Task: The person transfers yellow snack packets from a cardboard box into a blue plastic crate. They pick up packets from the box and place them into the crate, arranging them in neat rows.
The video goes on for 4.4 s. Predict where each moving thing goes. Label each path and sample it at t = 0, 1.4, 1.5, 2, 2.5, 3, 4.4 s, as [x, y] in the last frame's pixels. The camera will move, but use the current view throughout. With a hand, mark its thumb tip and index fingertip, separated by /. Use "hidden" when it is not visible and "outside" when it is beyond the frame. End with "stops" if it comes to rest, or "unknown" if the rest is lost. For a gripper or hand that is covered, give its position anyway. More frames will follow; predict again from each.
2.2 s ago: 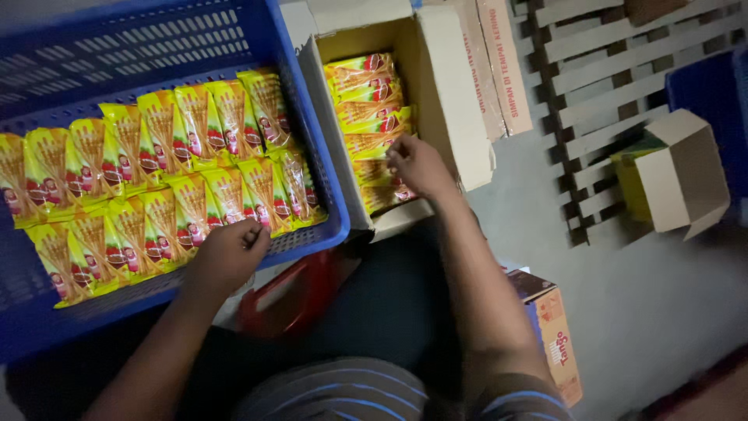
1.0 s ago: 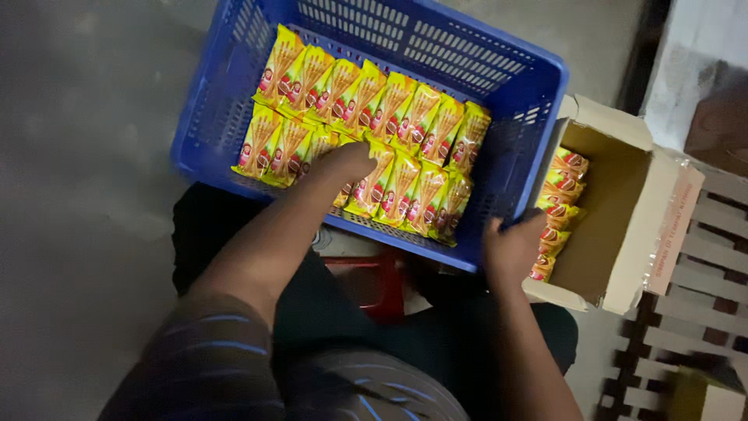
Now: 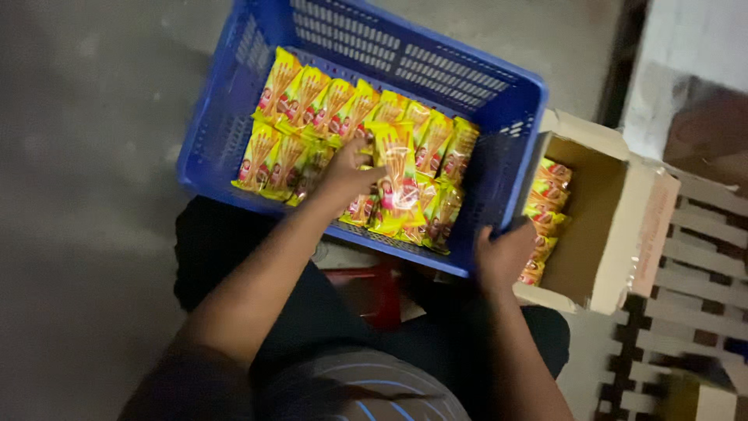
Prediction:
yellow snack packet: [396, 175] [566, 178] [559, 176] [548, 169] [539, 167] [557, 174] [557, 174]
yellow snack packet: [362, 206] [362, 206] [362, 206] [362, 206] [362, 206] [362, 206] [394, 204]
left hand: [390, 167]/[359, 143] [444, 266]/[431, 256] [439, 262]/[429, 257] [435, 264]/[424, 257] [433, 264]/[421, 255] [441, 263]/[425, 260] [386, 210]/[378, 204]
right hand: [493, 231]/[525, 219] [565, 189]/[566, 176] [560, 192]/[558, 184] [538, 168]/[569, 170] [517, 162]/[567, 168] [537, 198]/[532, 197] [498, 223]/[532, 208]

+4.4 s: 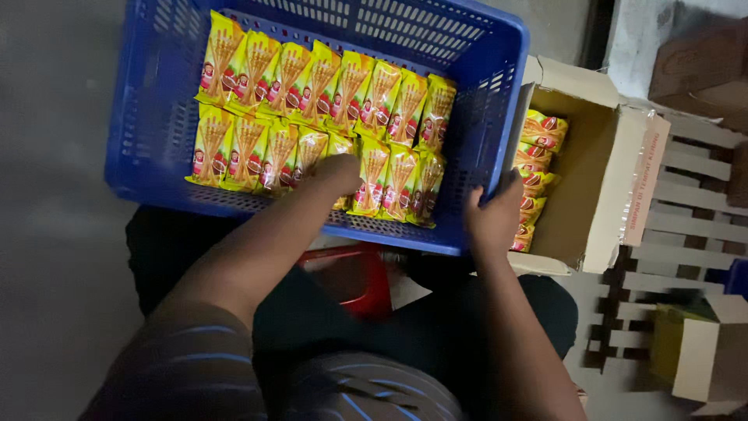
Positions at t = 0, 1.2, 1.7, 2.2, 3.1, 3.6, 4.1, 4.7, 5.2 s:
yellow snack packet: [370, 177] [450, 241] [574, 203] [539, 153] [519, 151] [531, 154] [540, 157] stops
left hand: [361, 186]/[351, 179] [437, 252]/[434, 218] [415, 226]/[409, 219] [419, 219]/[405, 226] [413, 217]/[403, 229] [419, 220]/[397, 229] [421, 219]/[411, 218] [398, 159]/[392, 160] [397, 173]/[391, 168]
right hand: [481, 190]/[516, 169] [461, 246]/[457, 233] [584, 228]/[587, 221] [533, 166]/[545, 148] [494, 150]/[542, 147] [518, 159]/[530, 155] [476, 192]/[508, 176] [479, 192]/[513, 174] [480, 192]/[514, 172]

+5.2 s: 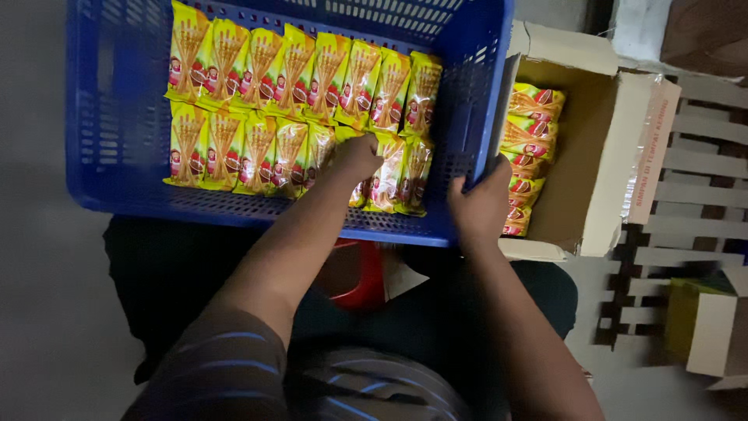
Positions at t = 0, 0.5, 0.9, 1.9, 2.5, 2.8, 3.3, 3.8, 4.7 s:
yellow snack packet: [385, 172] [380, 172] [397, 213] [567, 200] [512, 174] [514, 170] [504, 168] [525, 169] [525, 169]
left hand: [381, 162]/[375, 157] [370, 173]/[372, 127] [367, 193]/[354, 162] [418, 230]/[409, 220] [412, 230]/[402, 230] [412, 227]/[401, 229] [413, 230]/[401, 229] [418, 228]/[404, 229] [409, 136]/[408, 135]
right hand: [463, 179]/[499, 156] [461, 179]/[497, 157] [460, 197]/[467, 184] [567, 197]/[584, 192] [518, 171]/[520, 156] [514, 168]/[543, 154] [479, 161]/[526, 150] [468, 164]/[488, 149] [478, 163]/[497, 150]

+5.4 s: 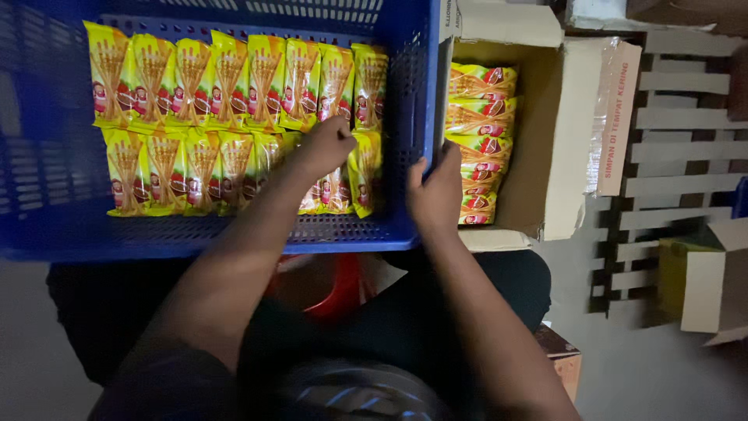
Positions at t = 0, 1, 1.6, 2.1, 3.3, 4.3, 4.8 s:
yellow snack packet: [366, 172] [362, 223] [518, 213] [464, 191] [461, 183] [470, 191] [470, 191]
left hand: [354, 144]/[348, 141] [312, 217]/[308, 219] [346, 240]/[348, 229] [351, 240]/[348, 236] [354, 243]/[348, 238] [273, 193]/[280, 192] [145, 96]/[134, 95]
right hand: [424, 158]/[441, 142] [397, 238]/[396, 209] [512, 203]/[517, 186] [454, 185]/[455, 172] [447, 171]/[473, 163] [408, 180]/[408, 170] [412, 155]/[439, 117]

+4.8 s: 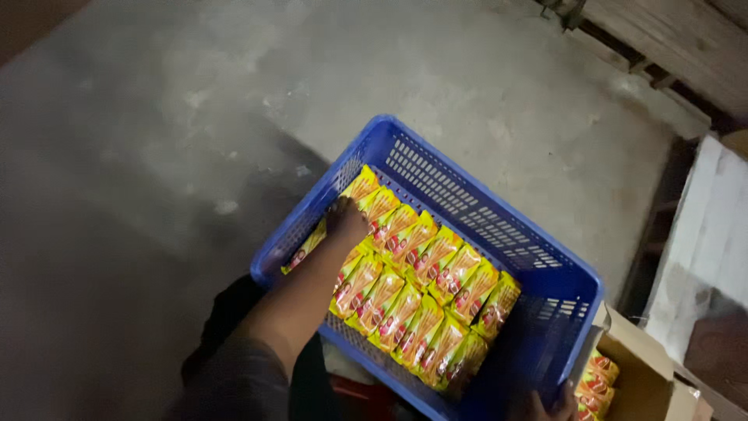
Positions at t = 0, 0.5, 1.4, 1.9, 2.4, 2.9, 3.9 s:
yellow snack packets: [376, 208] [376, 208] [394, 184] [425, 245] [497, 393] outside outside
left hand: [362, 215]/[354, 208] [352, 206]/[349, 195] [382, 199]/[390, 185] [410, 246]/[414, 223] [489, 408]/[483, 379] [518, 410]/[515, 403] [452, 376]/[449, 370]
right hand: [527, 379]/[564, 366] [524, 393]/[571, 390] [515, 400]/[526, 389] [513, 396]/[519, 381] outside/[508, 399] outside outside

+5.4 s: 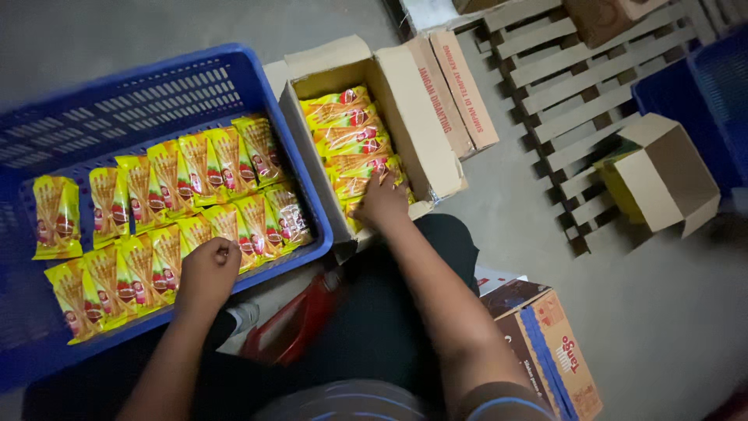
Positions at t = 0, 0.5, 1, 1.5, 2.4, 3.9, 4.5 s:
yellow snack packets: [368, 203] [366, 205] [382, 191] stops
yellow snack packet: [56, 218] [56, 218] [56, 218] [56, 218] [62, 200] [241, 240] [352, 209]
left hand: [236, 247]/[237, 256] [228, 242]/[236, 255] [227, 250]/[234, 263] [158, 258]/[166, 257] [86, 222]/[78, 213] [248, 268]/[227, 234] [294, 244]/[291, 227]
right hand: [351, 216]/[381, 171] [359, 204]/[367, 176] [357, 193]/[351, 175] [295, 223]/[285, 201] [305, 225]/[303, 208] [284, 221]/[282, 212] [363, 208]/[363, 190]

